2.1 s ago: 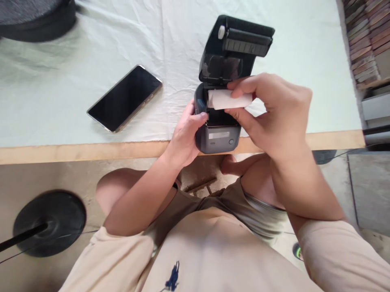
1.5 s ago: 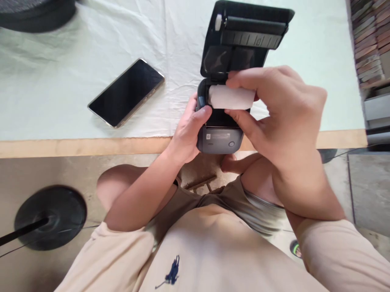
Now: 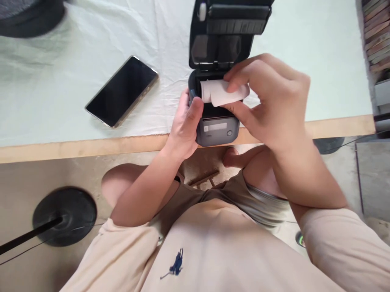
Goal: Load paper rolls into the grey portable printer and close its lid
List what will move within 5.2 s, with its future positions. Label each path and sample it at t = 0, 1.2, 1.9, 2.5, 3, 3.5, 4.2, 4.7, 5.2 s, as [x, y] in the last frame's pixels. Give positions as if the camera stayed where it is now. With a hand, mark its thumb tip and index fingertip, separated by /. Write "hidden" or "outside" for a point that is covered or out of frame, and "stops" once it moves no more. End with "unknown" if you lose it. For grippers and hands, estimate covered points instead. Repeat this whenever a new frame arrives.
grey portable printer: [216, 97] [214, 90] [217, 90] [216, 106] [217, 107] [217, 92] [216, 89] [209, 85] [201, 82]
white paper roll with wide black core: [224, 92] [216, 106] [218, 102] [219, 127] [217, 126] [218, 100] [337, 29] [276, 75] [276, 75]
white paper roll with narrow core: hidden [244, 89] [244, 89] [244, 89] [244, 89] [244, 89] [244, 89] [244, 89] [247, 80]
left hand: [201, 84]/[207, 82] [216, 114]/[206, 91] [222, 119]/[207, 88] [192, 95]/[204, 86] [198, 97]/[193, 97] [194, 94]/[198, 94] [195, 89]/[199, 95] [185, 91]/[191, 94] [177, 93]/[193, 91]
right hand: [223, 95]/[224, 96] [227, 99]/[229, 51] [231, 84]/[251, 57] [216, 109]/[218, 96] [231, 126]/[223, 92] [235, 92]/[230, 68] [320, 38]/[328, 11] [259, 89]/[283, 53] [231, 93]/[251, 46]

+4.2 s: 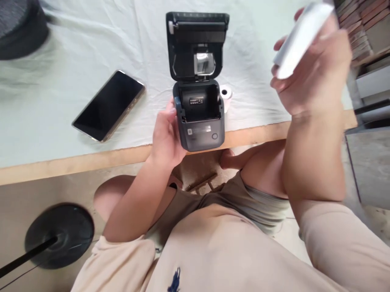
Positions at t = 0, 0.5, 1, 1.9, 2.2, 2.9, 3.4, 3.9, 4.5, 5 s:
grey portable printer: [199, 99] [192, 95] [185, 93] [195, 100] [199, 104] [201, 114] [200, 103] [206, 105] [197, 99] [198, 97]
white paper roll with wide black core: [302, 39] [256, 81] [256, 81] [256, 81] [256, 81] [256, 81] [256, 81] [256, 81] [256, 81] [252, 79]
white paper roll with narrow core: [225, 97] [225, 97] [228, 88] [193, 115] [202, 113] [207, 133] [202, 110] [212, 110] [229, 94] [229, 93]
left hand: [179, 101]/[183, 105] [170, 102]/[175, 105] [162, 105]/[177, 103] [197, 115]/[185, 97] [205, 127]/[188, 97] [179, 108]/[184, 95] [174, 102]/[184, 106] [193, 112]/[193, 96] [181, 104]/[183, 101] [181, 101]/[188, 110]
right hand: [289, 48]/[293, 23] [243, 94]/[260, 60] [216, 100]/[231, 55] [203, 132]/[205, 135] [240, 70]/[244, 19] [211, 118]/[203, 92] [233, 71]/[233, 74] [217, 119]/[207, 97] [213, 107]/[218, 88] [239, 90]/[251, 64]

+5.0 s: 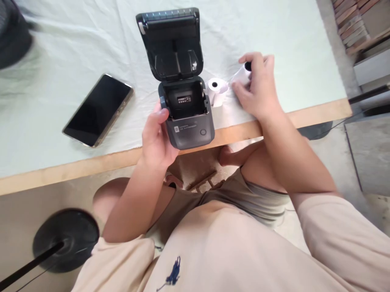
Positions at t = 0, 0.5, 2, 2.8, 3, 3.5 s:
grey portable printer: [184, 97] [185, 99] [189, 104] [190, 118] stops
white paper roll with wide black core: [243, 75] [239, 53] [194, 115] [196, 137] stops
left hand: [167, 102]/[175, 111] [169, 104]/[177, 97] [195, 129]/[178, 98] [165, 109]/[172, 106] [168, 108]/[171, 102] [170, 109]/[173, 105]
right hand: [231, 87]/[240, 60] [229, 76]/[226, 17] [223, 68]/[230, 11] [196, 113]/[189, 97] [200, 122]/[190, 94] [203, 130]/[190, 97]

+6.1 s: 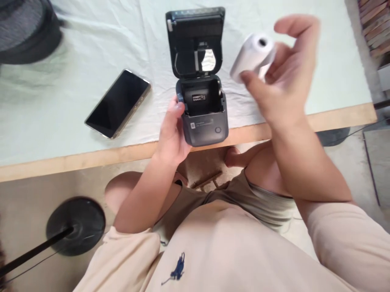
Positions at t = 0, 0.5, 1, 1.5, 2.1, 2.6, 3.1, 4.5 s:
grey portable printer: [200, 95] [208, 100] [204, 98] [208, 108] [207, 112] [210, 103] [215, 103] [206, 96]
white paper roll with wide black core: hidden [267, 72] [267, 72] [267, 72] [267, 72] [267, 72] [267, 72] [274, 61]
white paper roll with narrow core: [252, 58] [212, 103] [206, 109] [210, 119] [212, 129] [211, 104] [215, 112] [238, 90]
left hand: [182, 98]/[192, 95] [196, 103]/[195, 90] [206, 115]/[195, 98] [207, 126]/[196, 96] [185, 101]/[190, 95] [183, 100]/[194, 98] [199, 111]/[200, 91] [187, 99]/[197, 100]
right hand: [236, 77]/[244, 37] [221, 102]/[208, 107] [214, 126]/[211, 131] unknown

